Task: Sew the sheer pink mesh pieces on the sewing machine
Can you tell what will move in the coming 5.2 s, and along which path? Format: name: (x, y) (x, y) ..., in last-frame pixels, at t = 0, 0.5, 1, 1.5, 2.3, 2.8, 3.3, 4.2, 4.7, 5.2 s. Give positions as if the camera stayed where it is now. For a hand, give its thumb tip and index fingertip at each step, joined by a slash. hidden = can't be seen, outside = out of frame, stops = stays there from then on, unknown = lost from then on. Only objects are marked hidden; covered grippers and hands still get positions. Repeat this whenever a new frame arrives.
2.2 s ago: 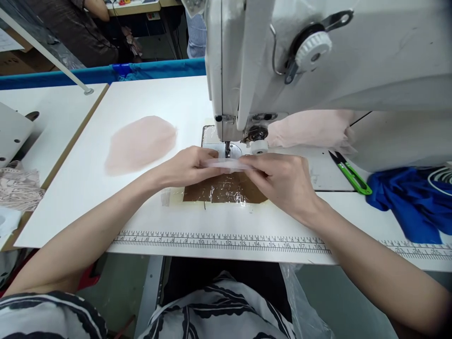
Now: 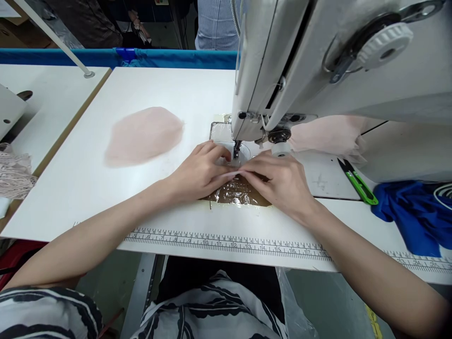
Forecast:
sheer pink mesh piece with seam: (237, 169) (236, 168) (236, 160) (235, 159) (235, 154) (236, 153) (234, 172) stops
left hand: (236, 175)/(239, 172) (228, 183)/(240, 175) (228, 170)/(240, 163) (226, 175)/(238, 170) (227, 166)/(239, 163) (230, 170)/(233, 156) (226, 166)/(230, 164) (236, 179)/(240, 162) (237, 177)/(238, 160) (234, 187)/(237, 170)
right hand: (245, 169)/(239, 174) (245, 175)/(242, 178) (244, 163)/(241, 164) (243, 173)/(240, 165) (244, 167)/(240, 159) (246, 165)/(242, 156) (251, 174)/(236, 176) (240, 175)/(242, 158) (240, 175)/(243, 154) (241, 175)/(240, 162)

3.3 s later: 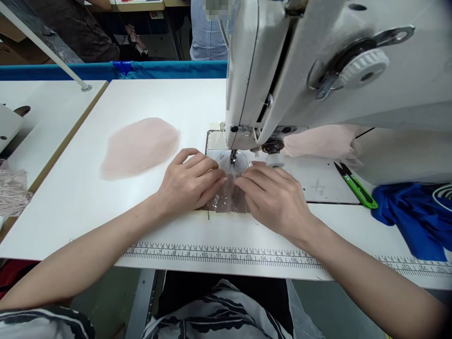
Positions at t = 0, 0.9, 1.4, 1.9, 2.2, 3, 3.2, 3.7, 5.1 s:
sheer pink mesh piece with seam: (232, 182) (233, 180) (234, 180) (233, 181) (234, 184) (237, 173) (237, 173) (235, 182) (233, 173)
left hand: (222, 176)/(227, 173) (233, 188)/(237, 170) (234, 186)/(235, 168) (232, 197)/(234, 179) (228, 193)/(227, 191) (229, 162)/(230, 170) (230, 170)/(230, 177) (225, 191)/(237, 182) (221, 182)/(234, 175)
right hand: (248, 183)/(233, 185) (237, 183)/(239, 166) (238, 183)/(239, 162) (239, 183)/(237, 170) (236, 200)/(237, 183) (247, 168)/(242, 174) (245, 174)/(240, 179) (245, 192)/(239, 195) (243, 185)/(237, 183)

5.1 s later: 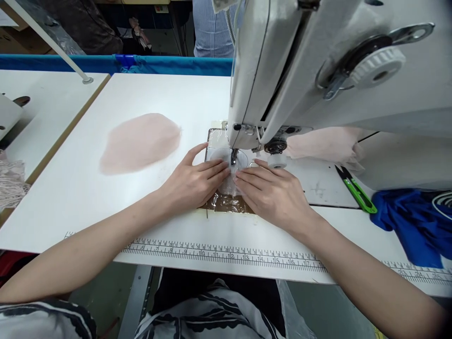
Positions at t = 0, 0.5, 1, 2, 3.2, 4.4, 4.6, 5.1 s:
sheer pink mesh piece with seam: (233, 172) (232, 165) (230, 162) (232, 159) (224, 197) stops
left hand: (221, 181)/(234, 175) (223, 184)/(235, 177) (226, 187)/(232, 175) (230, 176)/(232, 158) (233, 181)/(219, 187) (230, 190)/(231, 188) (230, 189)/(229, 188) (221, 188)/(225, 189)
right hand: (243, 185)/(237, 183) (243, 181)/(237, 178) (247, 181)/(235, 178) (251, 172)/(239, 167) (227, 199)/(228, 198) (235, 185)/(232, 180) (230, 194)/(228, 181) (231, 189)/(238, 188)

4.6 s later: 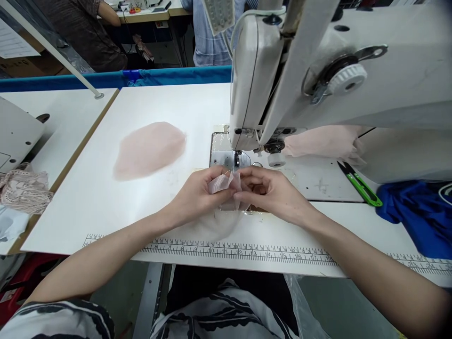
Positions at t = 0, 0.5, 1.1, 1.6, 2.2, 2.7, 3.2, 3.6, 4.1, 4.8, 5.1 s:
sheer pink mesh piece with seam: (227, 191) (229, 192) (228, 194) (229, 194) (227, 197) (233, 187) (233, 187) (234, 187) (234, 188) (236, 183) (235, 183)
left hand: (235, 188)/(234, 188) (227, 188)/(230, 188) (235, 186)/(240, 184) (233, 184)/(238, 182) (235, 191)/(229, 196) (228, 191)/(243, 185) (233, 184)/(243, 175) (234, 182)/(242, 172) (234, 181)/(242, 172) (239, 200)/(232, 185) (217, 186)/(224, 192)
right hand: (235, 193)/(233, 181) (235, 188)/(242, 186) (240, 185)/(240, 185) (243, 185)/(236, 185) (240, 186)/(240, 194) (243, 171)/(242, 176) (253, 177)/(241, 171) (254, 175)/(244, 170) (254, 175)/(243, 170) (250, 181)/(243, 183) (248, 181)/(242, 186)

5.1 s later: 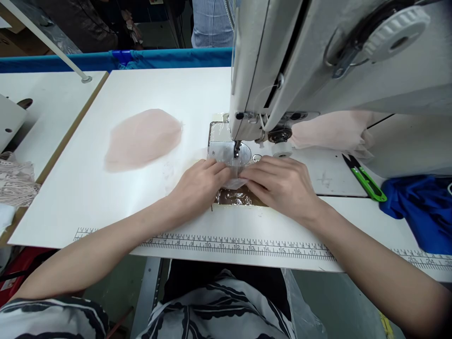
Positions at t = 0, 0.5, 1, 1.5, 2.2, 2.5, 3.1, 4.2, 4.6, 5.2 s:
sheer pink mesh piece with seam: (234, 176) (233, 166) (236, 175) (235, 169) (235, 161) (235, 160) (234, 155) (233, 152) (232, 157) (230, 161)
left hand: (214, 179)/(222, 185) (236, 169)/(226, 180) (230, 188)/(242, 179) (229, 181)/(242, 173) (225, 177)/(239, 171) (226, 175)/(239, 168) (227, 169)/(239, 164) (227, 167)/(240, 161) (236, 185)/(234, 153) (234, 184)/(232, 155)
right hand: (248, 173)/(242, 179) (251, 162)/(242, 161) (250, 176)/(243, 184) (250, 170)/(244, 177) (247, 166)/(242, 170) (247, 165)/(241, 167) (248, 160)/(243, 163) (249, 158)/(242, 160) (253, 161)/(242, 160) (248, 170)/(232, 169)

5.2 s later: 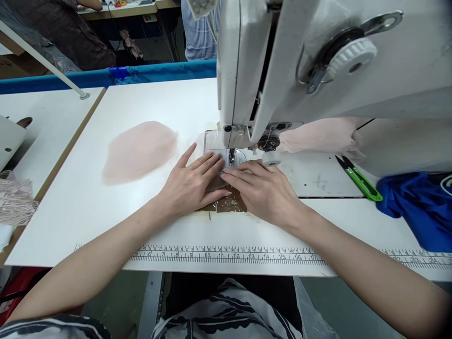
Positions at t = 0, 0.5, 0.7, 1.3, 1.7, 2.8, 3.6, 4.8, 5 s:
sheer pink mesh piece with seam: (225, 169) (225, 182) (227, 174) (233, 172) (234, 172) (231, 169) (231, 169) (230, 164) (229, 161)
left hand: (230, 191)/(227, 163) (219, 179)/(231, 171) (217, 178)/(229, 171) (222, 184)/(234, 171) (224, 183)/(232, 169) (224, 183)/(231, 174) (223, 183)/(233, 173) (224, 180)/(231, 170) (225, 178)/(230, 168)
right hand: (243, 178)/(227, 176) (237, 185)/(227, 179) (231, 186)/(231, 180) (242, 172)/(238, 158) (240, 172)/(239, 163) (242, 183)/(235, 187) (242, 182)/(234, 187) (239, 181)/(234, 178) (237, 179)/(235, 174)

